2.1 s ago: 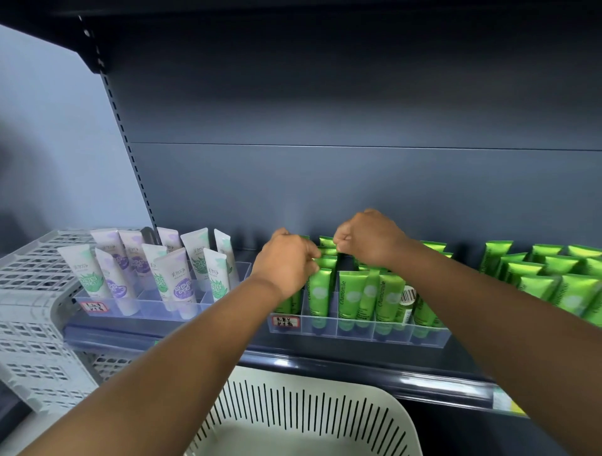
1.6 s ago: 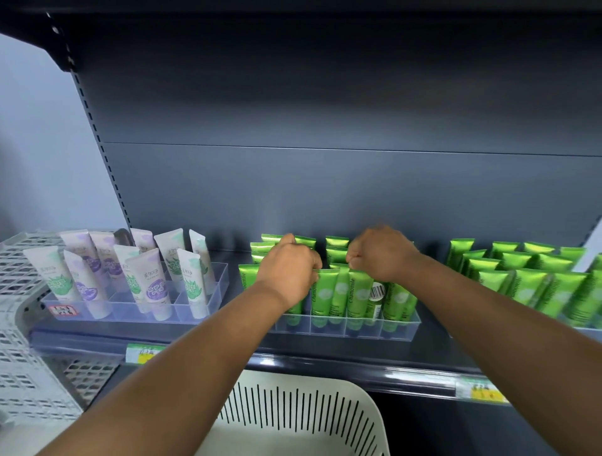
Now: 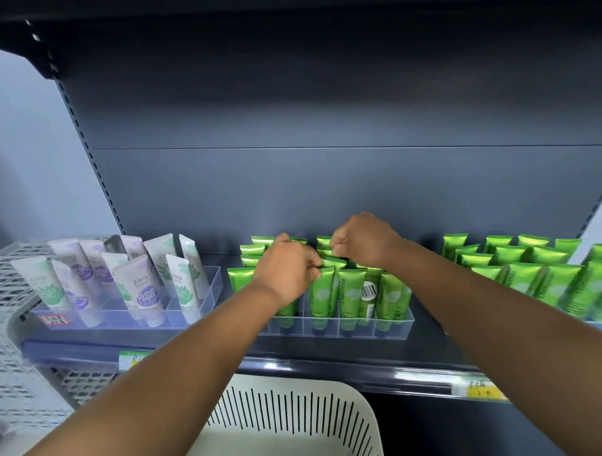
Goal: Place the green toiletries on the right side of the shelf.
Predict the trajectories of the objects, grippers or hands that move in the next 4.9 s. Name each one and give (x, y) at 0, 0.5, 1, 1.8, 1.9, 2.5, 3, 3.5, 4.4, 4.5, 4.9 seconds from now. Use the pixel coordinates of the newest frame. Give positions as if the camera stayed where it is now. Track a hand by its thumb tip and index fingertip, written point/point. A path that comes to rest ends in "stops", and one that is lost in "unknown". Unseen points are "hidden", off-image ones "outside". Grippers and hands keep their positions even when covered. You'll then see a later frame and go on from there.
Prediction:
green tube: (321, 296) (326, 310) (326, 310) (326, 310) (326, 310) (326, 310) (326, 310) hidden hidden hidden hidden
green tube: (350, 297) (352, 297) (352, 298) (354, 300) (354, 299) (367, 298) (364, 298) (368, 299) (381, 312) stops
green tube: (388, 301) (388, 301) (388, 301) (388, 301) (388, 301) (388, 301) (388, 301) (388, 301) (398, 300) (403, 300) (410, 299)
left hand: (320, 267)/(321, 258) (347, 266)/(352, 252) (350, 271)/(354, 258) (349, 269)/(353, 266) (347, 269)/(352, 268) (358, 263)/(361, 266) (355, 268)/(359, 266) (367, 268)/(367, 259) (388, 266)/(401, 275) (390, 266)/(403, 275) (397, 266)/(410, 274)
right hand: (335, 246)/(330, 248) (379, 256)/(373, 263) (375, 261)/(376, 271) (365, 263)/(367, 267) (370, 260)/(366, 262) (372, 254)/(373, 263) (372, 257)/(371, 264) (394, 249)/(389, 251) (423, 258)/(423, 267) (421, 255)/(422, 262) (421, 256)/(429, 265)

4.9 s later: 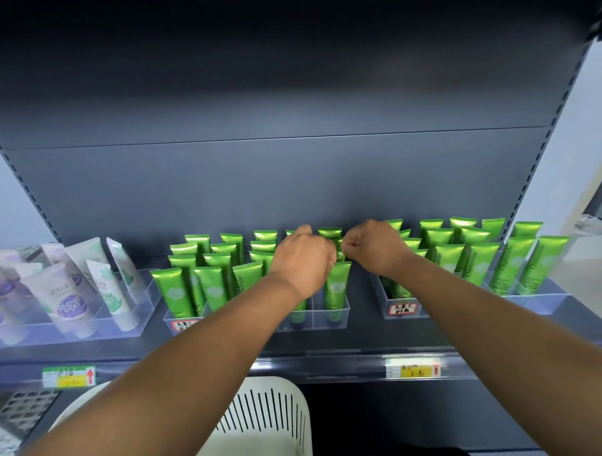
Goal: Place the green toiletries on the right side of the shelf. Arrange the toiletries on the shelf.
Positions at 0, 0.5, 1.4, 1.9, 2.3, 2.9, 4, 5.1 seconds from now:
white tube with green label: (85, 262) (85, 262) (85, 262) (85, 262) (72, 263) (49, 265) (21, 256) outside
white tube with green label: (124, 267) (124, 267) (124, 267) (107, 263) (92, 259) (66, 252) (34, 253) outside
white tube with purple label: (52, 254) (52, 254) (52, 254) (52, 254) hidden hidden hidden (39, 262)
left hand: (324, 256)/(334, 264) (327, 254)/(337, 255) (295, 257)/(281, 214) (150, 262)/(137, 215) (81, 242)/(74, 208) (74, 250)/(84, 237) (85, 249)/(98, 246) (9, 251)/(20, 251)
right hand: (353, 245)/(361, 253) (353, 244)/(354, 253) (317, 249)/(328, 220) (170, 258)/(195, 217) (96, 240)/(119, 207) (105, 245)/(113, 237) (121, 244)/(125, 246) (57, 248)/(60, 252)

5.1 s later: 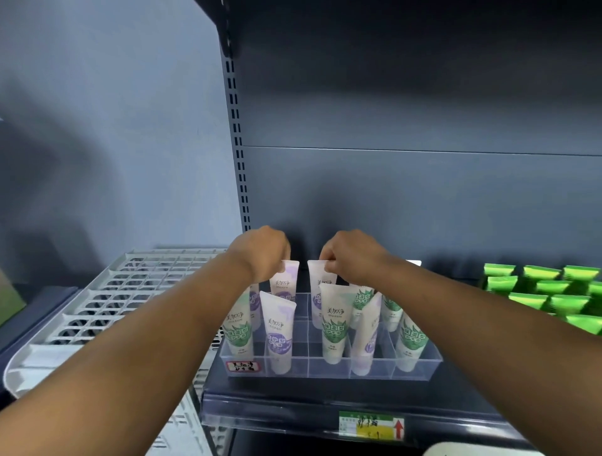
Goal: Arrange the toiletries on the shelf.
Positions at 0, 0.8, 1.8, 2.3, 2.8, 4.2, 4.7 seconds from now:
white tube with purple label: (321, 280) (318, 288) (313, 297) stops
white tube with purple label: (254, 301) (247, 283) (243, 275) (241, 274) (246, 282) stops
white tube with green label: (238, 327) (238, 327) (230, 324) (230, 324) (224, 337) (241, 359) (241, 359)
left hand: (280, 263)/(283, 263) (261, 255)/(268, 237) (229, 308)/(233, 303) (228, 300)/(237, 295) (248, 298)/(252, 264) (289, 295)/(287, 293) (289, 296)/(287, 296)
right hand: (329, 264)/(323, 268) (312, 261)/(313, 254) (256, 261)/(260, 273) (262, 253)/(260, 267) (259, 264)/(258, 245) (328, 291)/(331, 293) (329, 295)/(331, 292)

